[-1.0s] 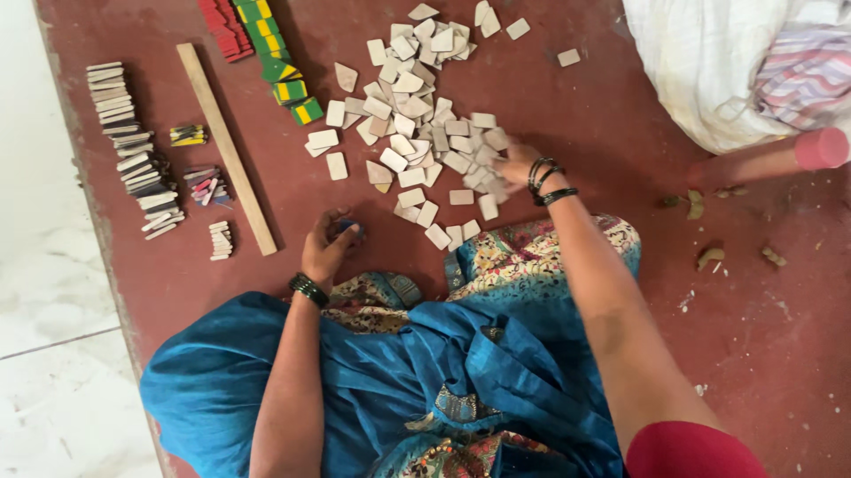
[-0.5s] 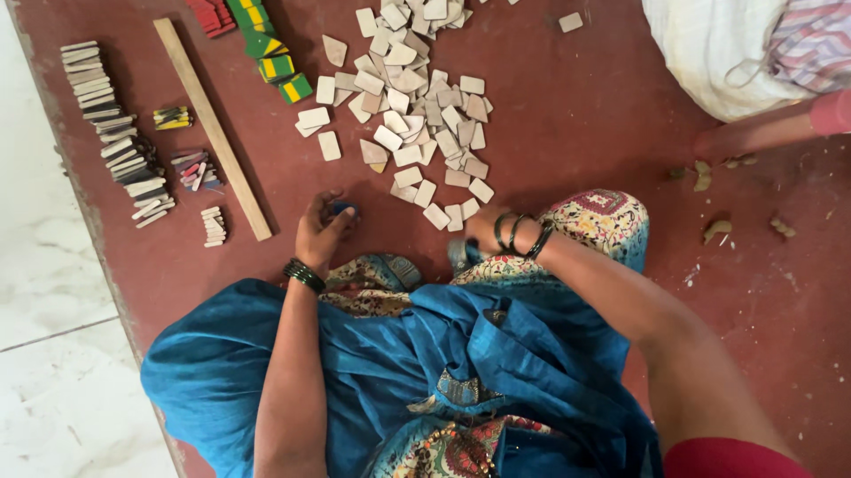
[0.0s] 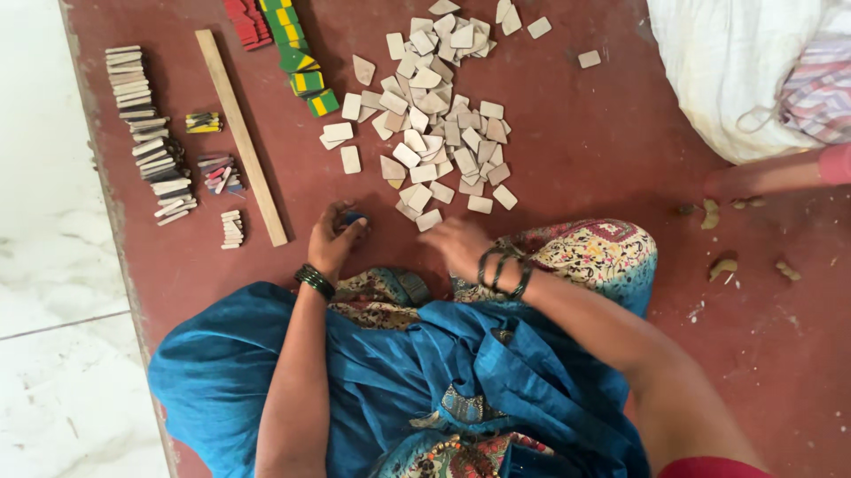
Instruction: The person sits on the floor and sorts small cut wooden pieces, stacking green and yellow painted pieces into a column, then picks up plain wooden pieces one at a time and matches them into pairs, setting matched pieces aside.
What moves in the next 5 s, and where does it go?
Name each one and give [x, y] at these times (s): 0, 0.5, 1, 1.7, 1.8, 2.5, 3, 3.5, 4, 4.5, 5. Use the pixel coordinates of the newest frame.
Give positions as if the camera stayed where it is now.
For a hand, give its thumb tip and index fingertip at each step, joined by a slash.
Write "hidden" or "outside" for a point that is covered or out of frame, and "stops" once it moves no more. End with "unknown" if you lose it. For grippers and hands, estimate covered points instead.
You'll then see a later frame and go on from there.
small blue wooden piece: [351, 219] [349, 215] [340, 211] [347, 221] [350, 223] [351, 219] [352, 221] [370, 231] [357, 232] [363, 237] [370, 244]
pile of plain wooden pieces: [439, 117] [443, 113] [441, 105] [451, 105] [454, 103] stops
plain rectangular wooden piece: hidden hidden hidden hidden hidden [478, 194] [427, 215] [427, 215] [423, 205] [391, 209] [376, 220]
plain rectangular wooden piece: hidden hidden hidden hidden hidden hidden [482, 169] [429, 207] [428, 201] [399, 202] [376, 217]
left hand: [361, 222]/[353, 201] [362, 221]/[353, 201] [361, 216]/[349, 194] [361, 220]/[349, 200] [363, 225]/[348, 201] [367, 227]/[350, 199] [366, 230]/[348, 201] [381, 244]/[366, 204] [369, 236]/[361, 203] [379, 215]/[373, 196] [350, 206]/[362, 193]
right hand: [448, 251]/[424, 239] [418, 197]/[401, 170] [381, 162]/[369, 127] [457, 219]/[441, 186] [472, 193]/[456, 157] [482, 209]/[478, 173] [481, 178]/[469, 155] [443, 229]/[421, 186] [428, 214]/[426, 195] [402, 208]/[395, 203] [382, 226]/[369, 197]

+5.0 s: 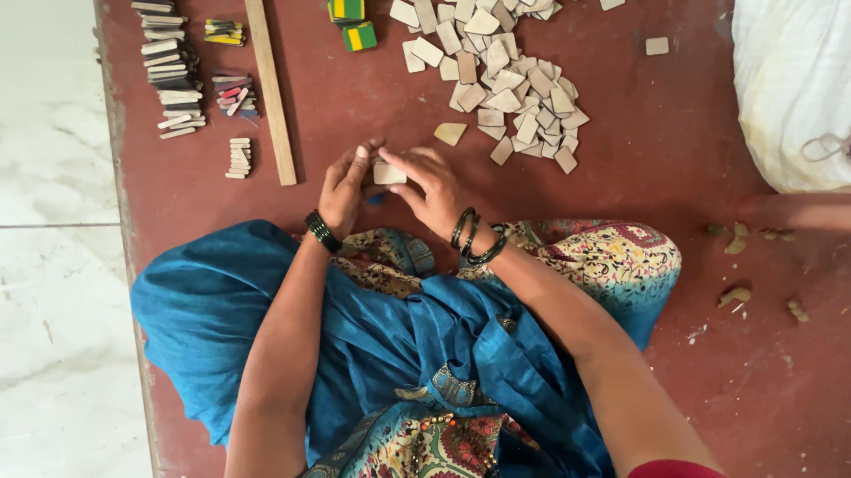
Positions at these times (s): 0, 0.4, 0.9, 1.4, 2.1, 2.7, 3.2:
plain rectangular wooden piece: [388, 175] [395, 150] stops
plain rectangular wooden piece: [390, 173] [395, 148] stops
pinkish plain wooden piece: hidden hidden [484, 120] [485, 124] [394, 142] stops
left hand: [364, 156]/[378, 144] [359, 158]/[357, 138] [380, 183]/[366, 160] stops
right hand: [394, 184]/[387, 149] [398, 163]/[395, 122] [481, 135]/[482, 105] [474, 141]/[490, 116] [396, 152]/[392, 127] [401, 153]/[401, 128] [471, 108]/[449, 80]

